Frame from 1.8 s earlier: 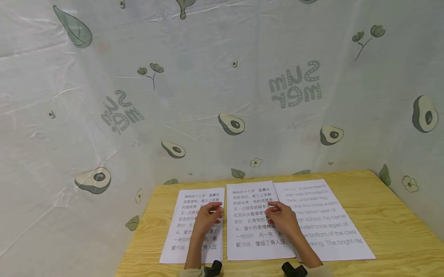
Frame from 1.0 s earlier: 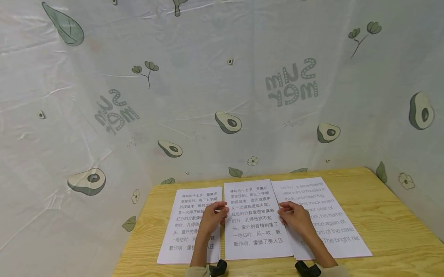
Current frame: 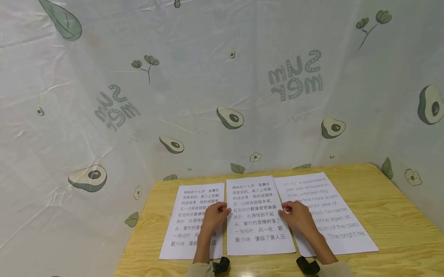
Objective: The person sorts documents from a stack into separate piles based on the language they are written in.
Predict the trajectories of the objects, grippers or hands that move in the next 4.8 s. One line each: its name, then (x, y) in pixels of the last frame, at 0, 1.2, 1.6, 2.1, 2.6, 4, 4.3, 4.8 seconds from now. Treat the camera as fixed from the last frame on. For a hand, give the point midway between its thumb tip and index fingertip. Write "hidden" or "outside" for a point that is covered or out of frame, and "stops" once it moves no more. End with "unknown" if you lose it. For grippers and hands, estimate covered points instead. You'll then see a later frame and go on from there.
white sheet with Chinese text: (256, 213) (254, 212) (254, 204) (253, 203) (244, 208) (202, 219) (197, 218) (196, 219)
left hand: (233, 206) (232, 204) (230, 200) (228, 199) (220, 203) (182, 212) (177, 212) (176, 213)
right hand: (285, 209) (282, 203) (284, 201) (284, 200) (275, 204) (232, 215) (227, 215) (225, 215)

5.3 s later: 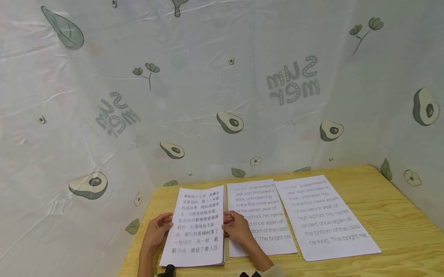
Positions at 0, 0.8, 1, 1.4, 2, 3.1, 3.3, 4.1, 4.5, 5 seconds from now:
white sheet with English text: (258, 215) (258, 215) (258, 215) (258, 215) (258, 215) (258, 215) (262, 204) (263, 209) (264, 204) (261, 194)
left hand: (176, 219) (176, 217) (176, 217) (172, 214) (199, 210) (233, 210) (234, 211) (237, 212) (234, 208) (232, 204)
right hand: (227, 220) (227, 219) (227, 219) (229, 218) (258, 211) (290, 211) (289, 212) (285, 210) (287, 206) (288, 203)

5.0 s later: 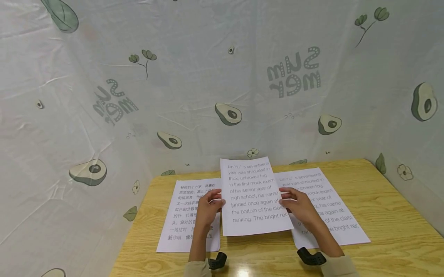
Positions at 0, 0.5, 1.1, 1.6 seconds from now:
white sheet with English text: (252, 195) (260, 193) (287, 195) hidden
left hand: (227, 195) (235, 195) (259, 196) unknown
right hand: (283, 195) (292, 194) (318, 196) unknown

